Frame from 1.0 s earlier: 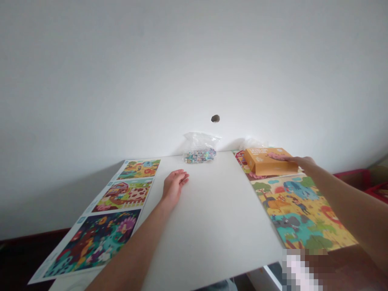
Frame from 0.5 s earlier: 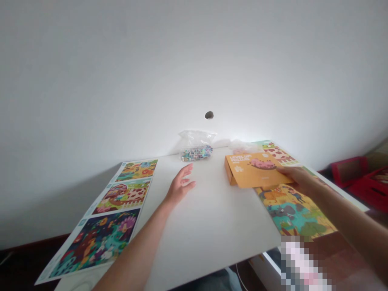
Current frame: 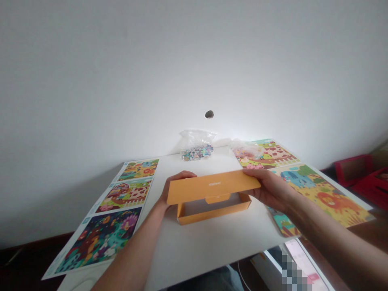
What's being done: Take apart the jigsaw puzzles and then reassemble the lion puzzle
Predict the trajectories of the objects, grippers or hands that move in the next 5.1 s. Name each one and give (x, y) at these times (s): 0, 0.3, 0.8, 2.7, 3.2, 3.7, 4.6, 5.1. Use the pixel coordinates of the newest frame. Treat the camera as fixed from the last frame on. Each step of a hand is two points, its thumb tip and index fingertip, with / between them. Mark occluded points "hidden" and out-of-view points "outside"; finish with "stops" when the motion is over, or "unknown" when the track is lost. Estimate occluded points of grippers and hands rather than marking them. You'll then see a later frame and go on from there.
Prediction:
orange cardboard puzzle box: (213, 198) (198, 189) (189, 185) (186, 173) (209, 159) (210, 154) stops
lion jigsaw puzzle: (312, 198) (312, 198) (299, 202) (261, 212) (246, 217) (243, 215) stops
stack of jigsaw pieces: hidden hidden hidden hidden hidden hidden (186, 189) (173, 177)
left hand: (190, 183)/(192, 178) (175, 168)/(173, 174) (168, 169)/(168, 167) (162, 164)/(165, 164) (188, 143)/(186, 149) (184, 168)/(179, 171) (189, 181)/(192, 189) (174, 175)/(173, 174)
right hand: (243, 171)/(236, 170) (255, 174)/(248, 169) (264, 199)/(263, 179) (212, 211)/(221, 187) (204, 211)/(216, 189) (203, 190)/(197, 186) (193, 199)/(190, 201) (201, 242)/(186, 218)

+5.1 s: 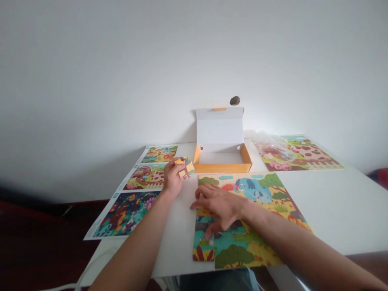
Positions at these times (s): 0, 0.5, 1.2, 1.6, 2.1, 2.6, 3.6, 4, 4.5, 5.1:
stack of jigsaw pieces: (185, 167) (191, 172) (204, 176) (202, 172) (193, 165) (202, 169) (205, 172) (207, 172) stops
left hand: (186, 165)/(185, 164) (193, 170)/(194, 169) (200, 168)/(195, 172) (202, 168)/(198, 168) (194, 162)/(188, 164) (208, 174)/(203, 168) (209, 172)/(206, 169) (215, 179)/(211, 172) (212, 172)/(209, 167) (214, 173)/(211, 169)
right hand: (206, 233)/(194, 207) (205, 234)/(197, 214) (206, 181)/(210, 173) (211, 173)/(209, 166) (205, 187)/(202, 172) (212, 171)/(213, 172) (218, 172)/(217, 174) (221, 170)/(218, 171) (225, 174)/(222, 173) (228, 184)/(228, 187)

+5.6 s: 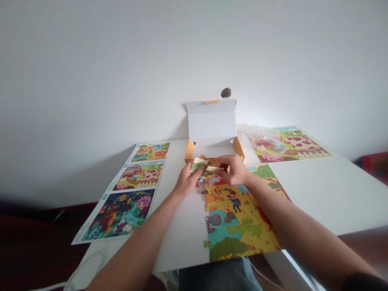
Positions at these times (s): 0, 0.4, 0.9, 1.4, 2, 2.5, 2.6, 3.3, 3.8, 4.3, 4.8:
lion jigsaw puzzle: (244, 210) (244, 210) (244, 210) (244, 210) (244, 210) (233, 211) (226, 215) (223, 220) stops
stack of jigsaw pieces: (199, 167) (200, 167) (196, 164) (197, 164) (194, 158) (201, 156) (198, 155) (187, 153) (186, 153) (193, 156) (189, 154)
left hand: (205, 167)/(202, 163) (207, 171)/(202, 164) (202, 165)/(196, 162) (203, 167)/(199, 163) (200, 159)/(199, 156) (207, 156)/(206, 153) (203, 155)/(201, 153) (191, 152)/(190, 153) (191, 152)/(188, 150) (200, 158)/(195, 148) (197, 156)/(193, 146)
right hand: (218, 172)/(220, 173) (209, 169)/(215, 169) (215, 199)/(209, 184) (215, 183)/(214, 180) (220, 180)/(213, 164) (214, 216)/(206, 184) (210, 218)/(202, 185) (205, 183)/(204, 172) (205, 172)/(205, 172) (209, 167)/(210, 168) (209, 167)/(210, 166)

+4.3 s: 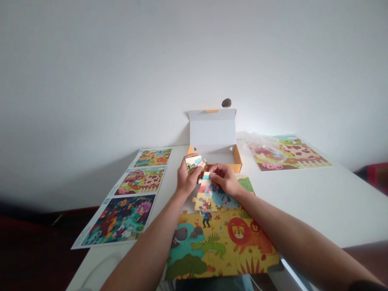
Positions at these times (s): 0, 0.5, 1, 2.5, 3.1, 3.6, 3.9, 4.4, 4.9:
stack of jigsaw pieces: (194, 162) (190, 161) (187, 161) (200, 167) (196, 166) (206, 170) (208, 172) (210, 173) (211, 172)
left hand: (201, 165)/(196, 155) (198, 163)/(194, 153) (186, 156)/(184, 152) (200, 160)/(200, 157) (195, 158)/(194, 158) (211, 169)/(209, 161) (208, 166)/(207, 162) (211, 169)/(210, 163) (214, 171)/(213, 164)
right hand: (209, 174)/(210, 175) (209, 174)/(210, 173) (201, 207)/(199, 185) (215, 204)/(207, 181) (211, 180)/(208, 177) (214, 168)/(216, 160) (239, 194)/(234, 178) (236, 184)/(235, 176) (229, 176)/(231, 176)

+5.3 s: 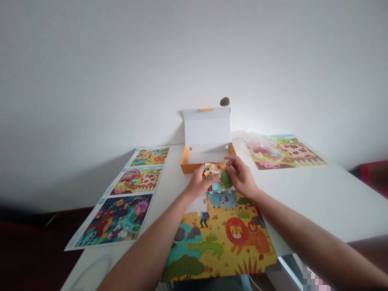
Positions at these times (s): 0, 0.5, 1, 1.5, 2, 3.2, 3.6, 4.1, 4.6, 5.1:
stack of jigsaw pieces: (215, 175) (199, 163) (201, 164) (216, 174) (212, 172) (215, 174) (217, 175) (217, 173) (217, 178) (227, 142)
left hand: (220, 176)/(217, 167) (201, 160)/(195, 156) (204, 162)/(197, 155) (219, 178)/(215, 166) (214, 172)/(211, 168) (217, 176)/(214, 173) (219, 181)/(217, 165) (217, 180)/(214, 161) (222, 188)/(219, 170) (212, 171)/(206, 160)
right hand: (226, 168)/(224, 160) (211, 199)/(215, 186) (206, 197)/(213, 195) (225, 166)/(226, 172) (240, 204)/(236, 187) (227, 173)/(234, 178) (250, 214)/(246, 191) (230, 180)/(233, 171) (217, 187)/(219, 178) (222, 149)/(228, 149)

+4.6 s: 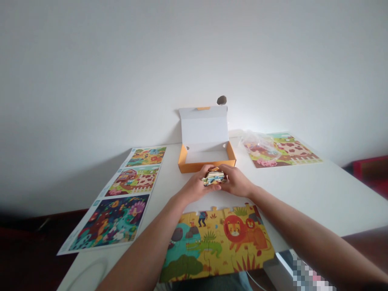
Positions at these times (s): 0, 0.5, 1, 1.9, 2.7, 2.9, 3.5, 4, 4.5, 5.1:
lion jigsaw puzzle: (218, 238) (218, 238) (218, 238) (213, 204) (219, 202) stops
stack of jigsaw pieces: (214, 177) (224, 141) (187, 155) stops
small stack of jigsaw pieces: hidden hidden hidden hidden (191, 186) (191, 183) (197, 173) (193, 169) (189, 175) (190, 162)
left hand: (220, 187)/(217, 169) (210, 170)/(203, 160) (206, 170)/(204, 162) (180, 159)/(180, 160) (198, 174)/(198, 176) (196, 169)/(195, 169) (203, 166)/(201, 163) (196, 159)/(196, 159) (193, 157)/(192, 158) (189, 158)/(187, 148)
right hand: (215, 186)/(217, 177) (220, 148)/(226, 148) (186, 154)/(196, 155) (184, 222)/(186, 189) (198, 186)/(198, 181) (205, 185)/(199, 173) (205, 172)/(208, 173) (188, 232)/(183, 208) (196, 193)/(193, 175) (203, 229)/(204, 201)

